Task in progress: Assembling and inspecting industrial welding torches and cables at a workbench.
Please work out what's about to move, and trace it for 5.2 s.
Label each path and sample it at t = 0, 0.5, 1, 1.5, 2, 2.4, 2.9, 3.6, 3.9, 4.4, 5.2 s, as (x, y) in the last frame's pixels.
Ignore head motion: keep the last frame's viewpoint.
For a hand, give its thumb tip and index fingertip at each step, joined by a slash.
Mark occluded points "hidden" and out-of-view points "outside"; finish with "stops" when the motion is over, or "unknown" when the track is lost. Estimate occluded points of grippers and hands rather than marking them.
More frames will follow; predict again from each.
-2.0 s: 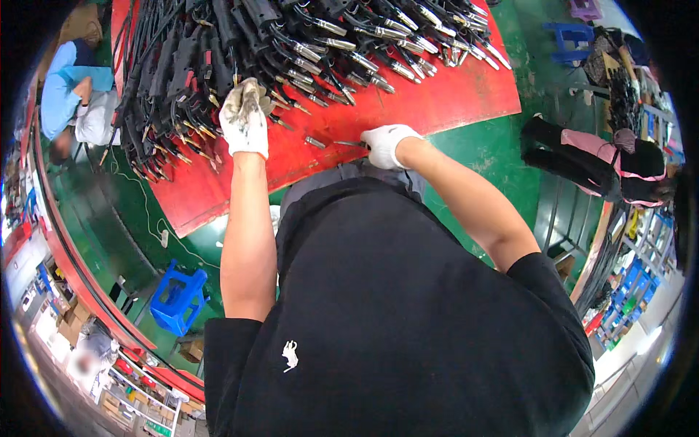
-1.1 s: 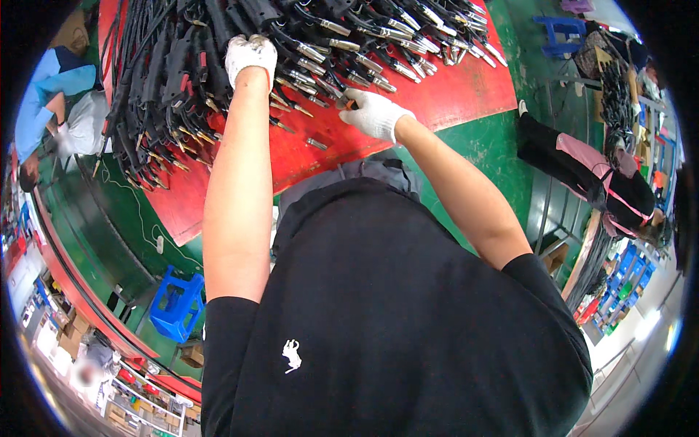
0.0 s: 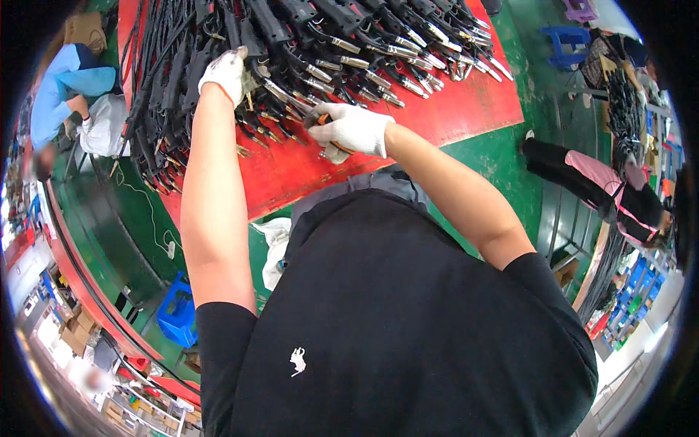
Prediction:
orange-handled long-nose pliers: (313, 116) (306, 122) (369, 163) (382, 147) (356, 107) (350, 102) (339, 98) (396, 145) (383, 152) (379, 128) (358, 108)
silver torch nozzle: (277, 92) (274, 97) (352, 152) (356, 143) stops
silver torch nozzle: hidden hidden hidden (310, 73) (313, 74) (309, 71) (303, 74) (371, 121) (359, 133) (360, 108) hidden
black welding torch with cable: hidden hidden hidden (248, 35) (257, 44) (256, 42) (250, 39) (231, 38) (247, 41) hidden hidden
left hand: (250, 61)/(244, 50) (248, 43)/(234, 64) (245, 49)/(226, 67) (263, 43)/(256, 53) (288, 38)/(264, 44) (286, 38)/(277, 43) (281, 31)/(264, 44) (250, 22)/(242, 45) (268, 31)/(242, 45) (297, 41)/(289, 32) (287, 50)/(276, 47)
right hand: (314, 134)/(310, 128) (307, 146)/(312, 147) (381, 174)/(378, 167) (394, 164)/(391, 156) (353, 124)/(353, 117) (347, 120)/(348, 114) (333, 113)/(335, 110) (396, 164)/(398, 156) (388, 167)/(389, 161) (382, 142)/(381, 134) (356, 123)/(358, 112)

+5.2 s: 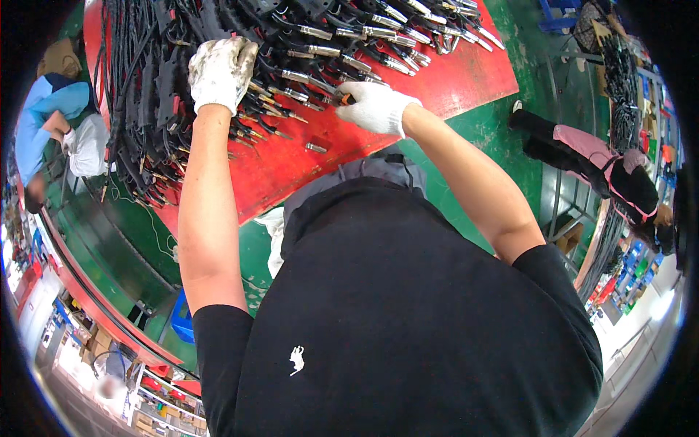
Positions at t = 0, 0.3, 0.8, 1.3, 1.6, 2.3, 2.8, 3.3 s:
orange-handled long-nose pliers: (340, 96) (337, 90) (315, 97) (330, 96) (374, 153) (394, 142) (350, 120) (340, 112)
silver torch nozzle: (295, 76) (290, 73) (264, 72) (280, 67) (319, 114) hidden hidden hidden
black welding torch with cable: (224, 46) (222, 41) (222, 23) (234, 18) (212, 22) (214, 43) hidden hidden
left hand: (256, 46)/(245, 44) (248, 41)/(239, 41) (243, 7)/(226, 26) (258, 5)/(238, 22) (231, 6)/(216, 29) (227, 32)/(201, 34) (258, 82)/(267, 89) (254, 73)/(271, 82)
right hand: (340, 114)/(341, 100) (337, 109)/(335, 101) (311, 119)/(312, 119) (325, 123)/(337, 121) (376, 160)/(381, 161) (401, 154)/(401, 149) (353, 138)/(355, 126) (340, 132)/(343, 121)

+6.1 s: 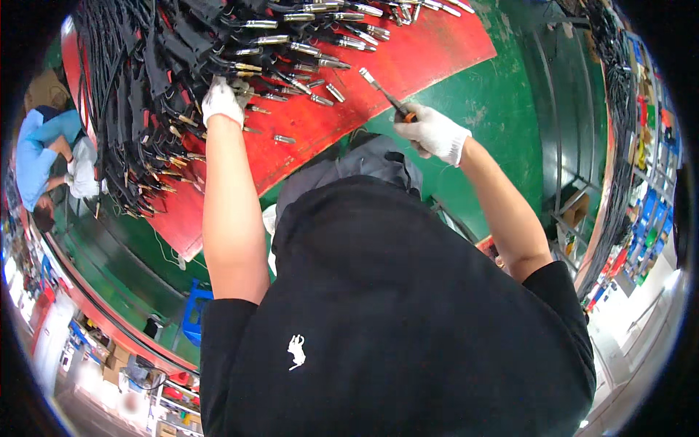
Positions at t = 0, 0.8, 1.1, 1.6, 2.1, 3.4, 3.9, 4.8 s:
orange-handled long-nose pliers: (401, 109) (340, 139) (378, 132) (416, 118) (443, 90) (407, 76) (403, 69) (398, 68)
silver torch nozzle: (284, 139) (284, 139) (275, 142) (306, 105) hidden hidden hidden hidden
left hand: (204, 99)/(212, 99) (261, 147)/(261, 145) (286, 138)/(266, 135) (327, 101)/(294, 112) (314, 96)/(292, 99) (289, 118)/(272, 125) (296, 122)/(284, 126) (283, 254)/(284, 255)
right hand: (385, 130)/(387, 126) (355, 153)/(353, 141) (383, 146)/(384, 135) (415, 135)/(416, 128) (459, 105)/(458, 102) (415, 91)/(414, 82) (412, 83)/(413, 78) (402, 83)/(401, 76)

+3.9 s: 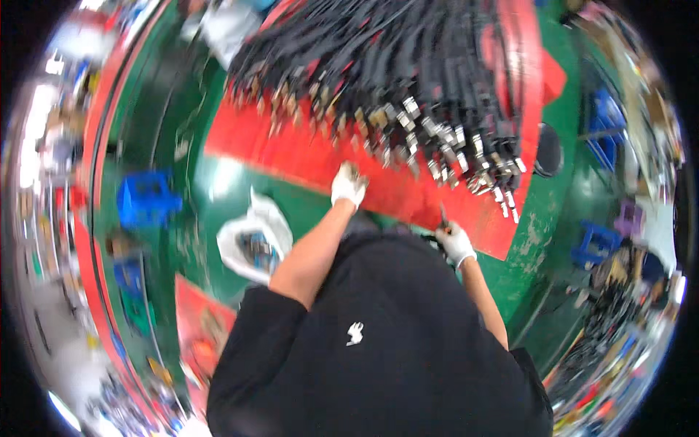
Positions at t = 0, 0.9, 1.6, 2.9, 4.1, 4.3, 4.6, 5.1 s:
orange-handled long-nose pliers: (444, 222) (443, 218) (451, 241) (425, 188) (406, 139) (407, 133) (404, 125) (406, 124)
silver torch nozzle: hidden hidden hidden hidden (376, 100) (381, 101) (387, 94) (392, 95)
left hand: (364, 178)/(357, 172) (257, 227)/(255, 229) (387, 177)/(388, 171) (293, 179)/(299, 174) (388, 51)/(389, 55) (397, 54)/(399, 57) (400, 53)/(400, 58) (405, 57)/(405, 64)
right hand: (440, 233)/(444, 233) (435, 227)/(439, 224) (444, 249)/(448, 247) (419, 200)/(417, 196) (399, 150)/(400, 149) (401, 149)/(401, 147) (398, 141)/(398, 139) (399, 136)/(396, 137)

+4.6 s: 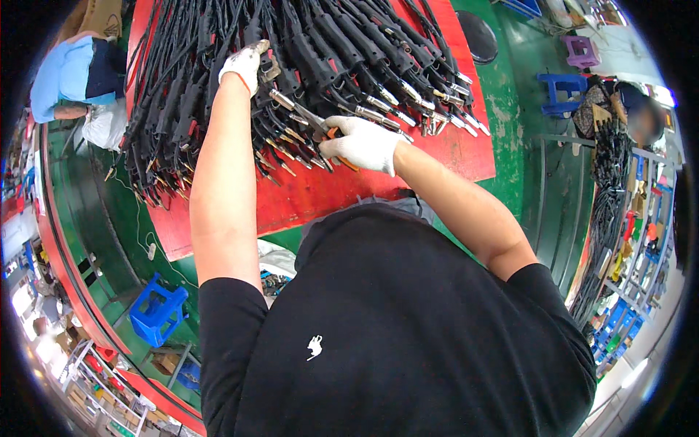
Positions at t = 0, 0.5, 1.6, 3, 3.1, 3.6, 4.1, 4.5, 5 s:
orange-handled long-nose pliers: (321, 126) (323, 123) (422, 145) (333, 210) (329, 223) (356, 149) (358, 143) (347, 139) (322, 140)
silver torch nozzle: (282, 99) (288, 97) (394, 102) (299, 223) hidden hidden hidden hidden hidden
silver torch nozzle: hidden hidden hidden hidden hidden (320, 122) (320, 122) (317, 122) (285, 118)
black welding torch with cable: (253, 48) (256, 44) (282, 57) hidden hidden hidden hidden hidden hidden
black welding torch with cable: hidden hidden hidden hidden hidden hidden hidden (252, 84) (244, 68)
left hand: (267, 42)/(271, 46) (275, 42)/(279, 48) (259, 57)/(239, 76) (298, 210)/(300, 207) (294, 226)/(295, 221) (245, 275)/(244, 275) (252, 106)/(248, 98) (254, 88)/(257, 85) (255, 63)/(249, 80)
right hand: (327, 151)/(324, 142) (324, 143)/(322, 142) (416, 161)/(416, 155) (351, 215)/(345, 205) (352, 224)/(341, 215) (358, 167)/(357, 157) (363, 156)/(364, 148) (354, 156)/(354, 145) (321, 157)/(320, 156)

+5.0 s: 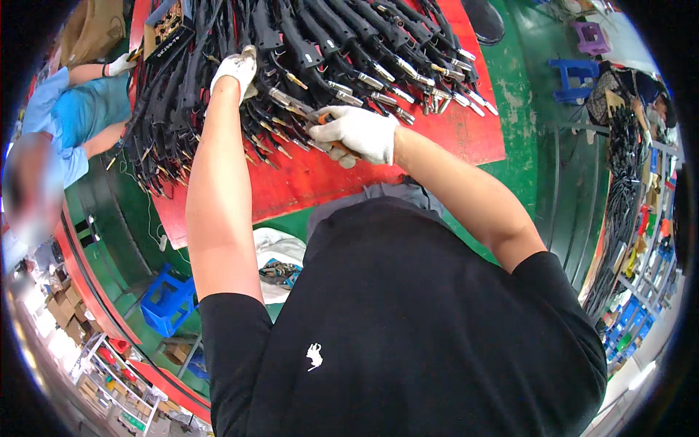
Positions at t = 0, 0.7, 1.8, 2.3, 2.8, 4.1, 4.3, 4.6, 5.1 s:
orange-handled long-nose pliers: (315, 117) (370, 135) (328, 164) (331, 113) (327, 110) (359, 151) (422, 153) (378, 173) (391, 171)
silver torch nozzle: (281, 97) (339, 99) hidden hidden hidden hidden hidden hidden hidden
silver torch nozzle: hidden hidden hidden hidden hidden (327, 123) (398, 122) (351, 157) (348, 150)
black welding torch with cable: (242, 52) (226, 59) hidden hidden hidden hidden hidden hidden hidden
black welding torch with cable: hidden hidden hidden hidden (265, 74) (273, 46) (246, 56) (241, 64) hidden
left hand: (253, 46)/(249, 64) (238, 53)/(225, 71) (253, 267)/(251, 266) (218, 167)/(211, 157) (274, 73)/(275, 71) (266, 40)/(253, 55) (291, 42)/(270, 55) (256, 61)/(236, 72) (318, 117)/(304, 114)
right hand: (313, 133)/(314, 134) (367, 151)/(368, 144) (338, 176)/(338, 166) (331, 131)/(332, 129) (323, 130)/(330, 133) (360, 183)/(364, 193) (425, 180)/(428, 174) (382, 185)/(384, 181) (395, 185)/(395, 176)

